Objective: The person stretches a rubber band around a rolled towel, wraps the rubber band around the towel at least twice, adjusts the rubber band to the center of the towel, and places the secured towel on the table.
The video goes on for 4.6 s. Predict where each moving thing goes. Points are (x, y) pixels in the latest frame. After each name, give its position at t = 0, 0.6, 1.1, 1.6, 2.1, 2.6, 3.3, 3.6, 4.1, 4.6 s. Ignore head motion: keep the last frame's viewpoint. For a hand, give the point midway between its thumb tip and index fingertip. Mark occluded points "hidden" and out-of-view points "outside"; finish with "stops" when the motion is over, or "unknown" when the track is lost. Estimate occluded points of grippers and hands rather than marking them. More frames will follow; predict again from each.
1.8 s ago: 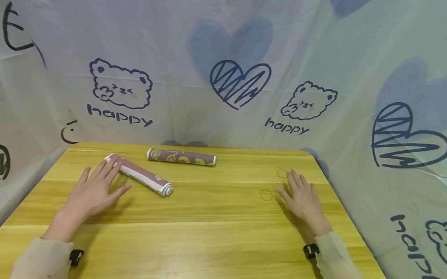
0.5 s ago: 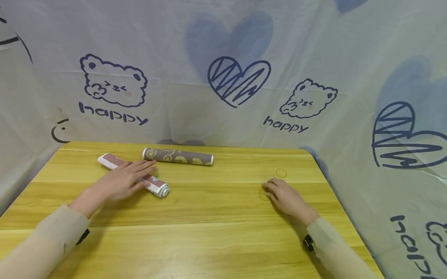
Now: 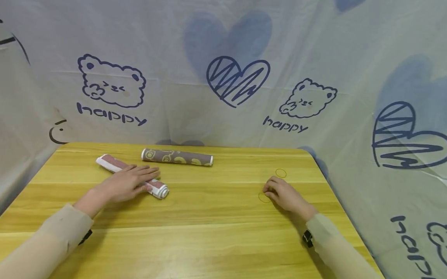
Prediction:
pink and white rolled towel: (132, 176) (132, 176) (132, 176) (132, 177) (137, 181) (152, 184) (170, 188) (176, 189) (180, 189) (182, 188)
yellow rubber band: (264, 197) (264, 199) (263, 199) (260, 201) (254, 194) (239, 187) (220, 180) (215, 173) (219, 173) (220, 172)
left hand: (158, 177) (157, 180) (159, 182) (160, 183) (170, 173) (181, 172) (199, 174) (205, 175) (207, 175) (210, 176)
right hand: (261, 190) (260, 190) (260, 190) (257, 190) (249, 188) (239, 180) (217, 170) (213, 167) (217, 164) (218, 164)

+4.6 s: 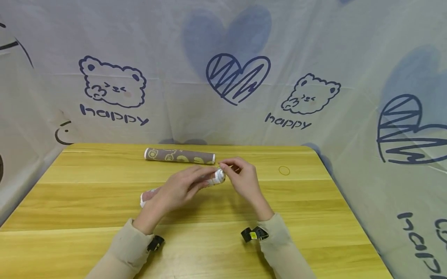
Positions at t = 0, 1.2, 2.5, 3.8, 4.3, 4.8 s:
yellow rubber band: (221, 170) (212, 173) (196, 168) (201, 172) (205, 173) (201, 162)
left hand: (211, 175) (205, 168) (187, 155) (200, 163) (202, 165) (191, 157)
right hand: (220, 162) (214, 170) (202, 184) (196, 187) (199, 190) (204, 174)

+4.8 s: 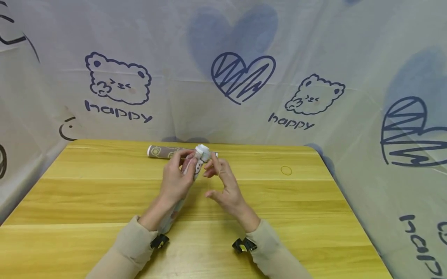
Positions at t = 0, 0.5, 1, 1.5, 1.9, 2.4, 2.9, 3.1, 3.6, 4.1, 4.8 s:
pink and white rolled towel: (184, 191) (184, 190) (184, 188) (183, 189) (186, 191) (191, 187) (186, 190) (186, 191) (191, 194) (194, 192) (191, 188)
yellow rubber band: (206, 160) (201, 156) (196, 161) (198, 165) (211, 160) (214, 169) (217, 176) (219, 179) (224, 187) (226, 181) (225, 192)
left hand: (194, 155) (191, 151) (190, 152) (194, 157) (198, 162) (205, 169) (212, 177) (213, 181) (217, 191) (218, 180) (217, 190)
right hand: (209, 171) (214, 163) (205, 168) (207, 171) (223, 155) (221, 157) (215, 162) (215, 169) (216, 176) (220, 169) (217, 173)

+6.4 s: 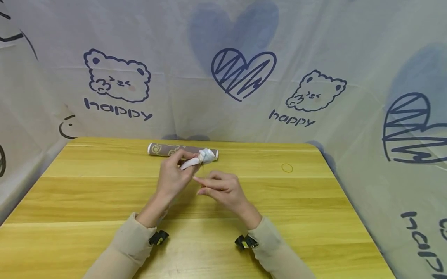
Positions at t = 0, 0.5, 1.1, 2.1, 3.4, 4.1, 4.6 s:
pink and white rolled towel: (182, 181) (184, 185) (184, 185) (183, 176) (187, 179) (201, 186) (217, 199)
yellow rubber band: (200, 163) (205, 162) (205, 156) (213, 164) (221, 174) (203, 149) (207, 158)
left hand: (197, 160) (199, 162) (198, 156) (206, 167) (211, 174) (199, 155) (201, 157)
right hand: (197, 183) (200, 177) (212, 161) (216, 159) (222, 166) (207, 163) (208, 165)

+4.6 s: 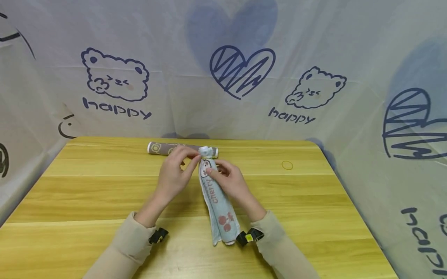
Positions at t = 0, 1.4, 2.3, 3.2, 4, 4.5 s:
pink and white rolled towel: (217, 198) (219, 218) (208, 217) (205, 216) (200, 210) (211, 216)
yellow rubber band: (207, 157) (216, 177) (217, 176) stops
left hand: (200, 156) (210, 175) (210, 176) (213, 175) (214, 169) (216, 173)
right hand: (207, 164) (212, 165) (216, 163) stops

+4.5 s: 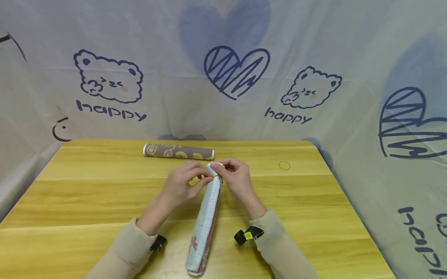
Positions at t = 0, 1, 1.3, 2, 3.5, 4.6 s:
pink and white rolled towel: (206, 218) (196, 217) (193, 212) (192, 212) (194, 211) (197, 215)

